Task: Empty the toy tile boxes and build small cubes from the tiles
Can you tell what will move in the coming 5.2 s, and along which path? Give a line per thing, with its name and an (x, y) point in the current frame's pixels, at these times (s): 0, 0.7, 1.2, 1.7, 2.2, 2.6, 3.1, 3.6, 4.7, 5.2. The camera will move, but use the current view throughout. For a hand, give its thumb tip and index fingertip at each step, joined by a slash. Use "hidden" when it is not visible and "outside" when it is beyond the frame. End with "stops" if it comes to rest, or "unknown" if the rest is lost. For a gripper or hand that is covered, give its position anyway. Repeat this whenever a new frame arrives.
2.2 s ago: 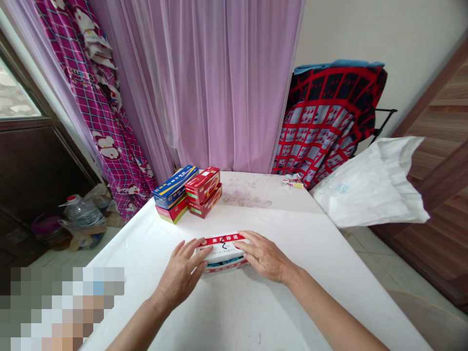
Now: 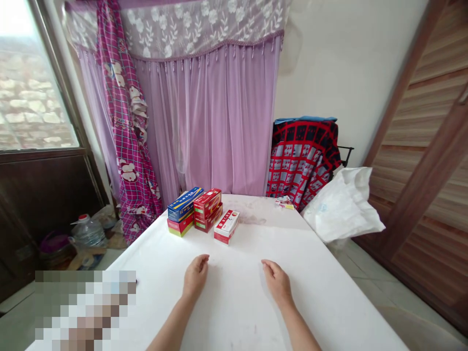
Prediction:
white and red cardboard box: (227, 225) (227, 225) (228, 224) (229, 231) (231, 270) (232, 269) (231, 268) (232, 268) (231, 265) (231, 263)
bunch of blue toy tiles: hidden hidden hidden hidden hidden hidden hidden (232, 251) (229, 245) (226, 231)
left hand: (208, 260)/(209, 258) (209, 262)/(204, 251) (227, 234)/(214, 223) (224, 241)/(216, 229) (209, 275)/(211, 253) (209, 276)/(212, 254) (213, 275)/(213, 251) (212, 273)/(216, 256) (205, 269)/(206, 265) (209, 244)/(210, 242)
right hand: (267, 265)/(261, 263) (272, 283)/(265, 283) (272, 280)/(266, 280) (272, 280)/(265, 281) (256, 272)/(250, 254) (256, 280)/(246, 258) (254, 274)/(244, 255) (254, 269)/(243, 258) (262, 264)/(261, 265) (256, 246)/(253, 250)

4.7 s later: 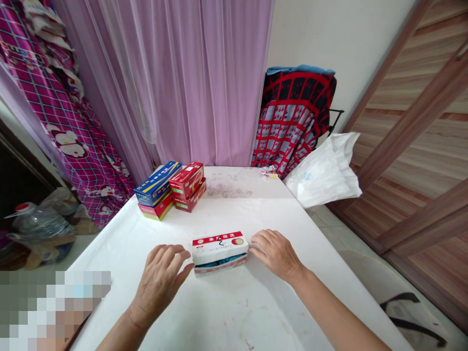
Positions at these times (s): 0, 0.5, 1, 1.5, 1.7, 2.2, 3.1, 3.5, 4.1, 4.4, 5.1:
white and red cardboard box: (219, 252) (219, 251) (218, 248) (219, 251) (219, 247) (229, 190) (234, 225) (236, 235) (243, 243) (239, 243) (250, 203)
bunch of blue toy tiles: (221, 261) (219, 255) (218, 256) (222, 260) (221, 255) (228, 195) (228, 250) (229, 256) stops
left hand: (188, 262)/(189, 258) (191, 234)/(193, 231) (195, 213)/(195, 221) (194, 215)/(194, 223) (198, 209)/(198, 216) (214, 179)/(214, 181) (211, 232)/(212, 229) (225, 228)/(221, 198) (222, 254)/(220, 231) (217, 252)/(216, 226) (193, 229)/(184, 213)
right hand: (252, 245)/(251, 245) (247, 229)/(242, 232) (243, 213)/(239, 211) (231, 217)/(226, 207) (237, 214)/(233, 206) (255, 191)/(249, 191) (255, 244)/(252, 244) (254, 242)/(254, 244) (264, 256)/(261, 228) (263, 255)/(253, 220) (266, 210)/(273, 193)

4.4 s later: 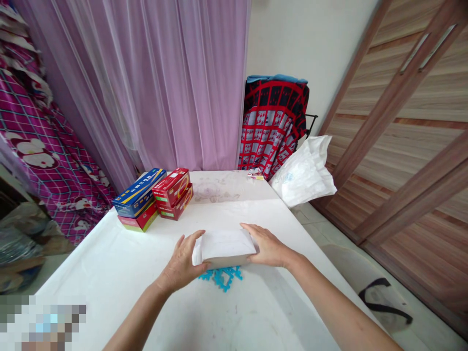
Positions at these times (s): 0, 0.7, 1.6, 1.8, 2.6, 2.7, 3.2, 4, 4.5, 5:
white and red cardboard box: (225, 249) (236, 208) (236, 183) stops
red box with yellow ring logo: (173, 185) (173, 185) (173, 185) (173, 185) (173, 185) (173, 185) (173, 185) (173, 185) (174, 184) (179, 194)
bunch of blue toy tiles: (222, 276) (222, 276) (222, 276) (222, 276) (222, 276) (219, 266) (219, 264) (213, 275) stops
left hand: (204, 260)/(203, 233) (179, 238)/(169, 222) (174, 245)/(171, 230) (174, 244)/(172, 230) (177, 243)/(177, 234) (180, 243)/(181, 235) (192, 275)/(199, 253) (163, 228)/(157, 215) (173, 192)/(161, 183) (174, 204)/(158, 185)
right hand: (250, 258)/(239, 223) (252, 213)/(258, 195) (246, 183)/(248, 192) (254, 188)/(256, 191) (224, 217)/(220, 215) (215, 245)/(211, 234) (229, 240)/(223, 229) (222, 232)/(217, 230) (258, 241)/(254, 238) (258, 240)/(253, 237)

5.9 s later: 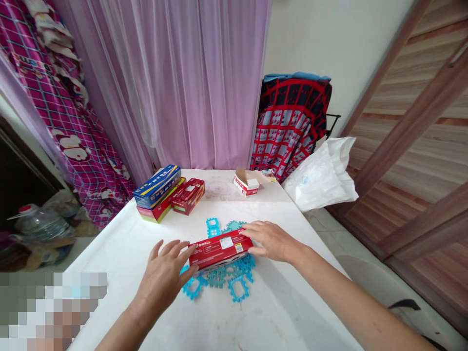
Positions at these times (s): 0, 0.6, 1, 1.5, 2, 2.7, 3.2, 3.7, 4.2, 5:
red box with yellow ring logo: (219, 251) (220, 249) (220, 248) (219, 249) (219, 251) (215, 226) (218, 240) (219, 241) (220, 235) (222, 203)
bunch of yellow toy tiles: hidden hidden (221, 260) (220, 254) (222, 263) (218, 248) (215, 240) stops
left hand: (193, 263)/(196, 247) (197, 258)/(195, 253) (199, 260)/(196, 257) (197, 253)/(194, 252) (184, 262)/(182, 272) (195, 232)/(192, 238) (192, 245)/(188, 251) (188, 244)/(195, 225) (192, 223)/(195, 220) (193, 205)/(189, 190)
right hand: (249, 249)/(239, 235) (242, 247)/(243, 237) (241, 245)/(238, 234) (241, 238)/(236, 237) (247, 229)/(254, 243) (240, 231)/(247, 235) (244, 236)/(250, 243) (228, 215)/(235, 222) (232, 207)/(235, 214) (252, 197)/(254, 187)

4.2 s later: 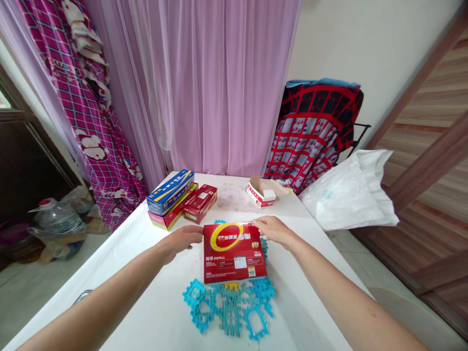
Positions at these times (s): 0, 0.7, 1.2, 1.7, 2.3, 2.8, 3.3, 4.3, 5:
red box with yellow ring logo: (234, 252) (241, 218) (248, 233) (255, 230) (242, 214) (248, 192) stops
red box with yellow ring logo: (200, 203) (200, 203) (200, 203) (200, 203) (200, 203) (200, 203) (200, 203) (223, 219) (235, 239)
left hand: (206, 237)/(208, 232) (216, 224)/(207, 202) (226, 225)/(222, 210) unknown
right hand: (249, 221)/(251, 228) (280, 215)/(279, 202) (280, 222)/(280, 215) (282, 233)/(283, 214) (271, 214)/(260, 204) (261, 186)/(260, 181) (237, 199)/(235, 194) (237, 214)/(236, 222) (263, 229)/(256, 218)

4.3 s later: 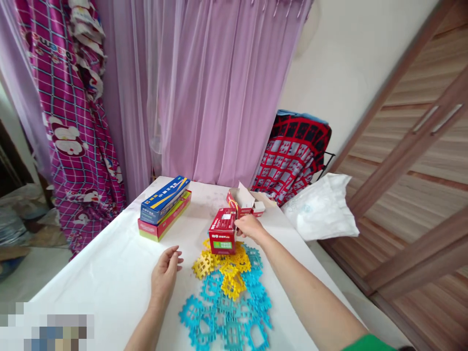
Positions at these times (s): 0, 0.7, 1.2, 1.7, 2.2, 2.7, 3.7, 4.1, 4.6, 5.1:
red box with yellow ring logo: (223, 230) (244, 252) (246, 250) (244, 251) (244, 253) (244, 262) (245, 262) (240, 266) stops
left hand: (180, 252)/(179, 250) (226, 268)/(221, 247) (221, 265)/(221, 246) (220, 258)/(221, 246) (219, 255)/(220, 244) (218, 271)/(218, 250) (223, 266)/(219, 245) (214, 266)/(202, 235) (206, 276)/(200, 246) (209, 272)/(200, 242)
right hand: (235, 225)/(235, 233) (263, 240)/(255, 230) (258, 252)/(250, 235) (254, 252)/(241, 236) (253, 252)/(244, 229) (255, 255)/(245, 242) (259, 266)/(247, 250) (258, 265)/(245, 250) (264, 281)/(253, 245) (261, 271)/(251, 247)

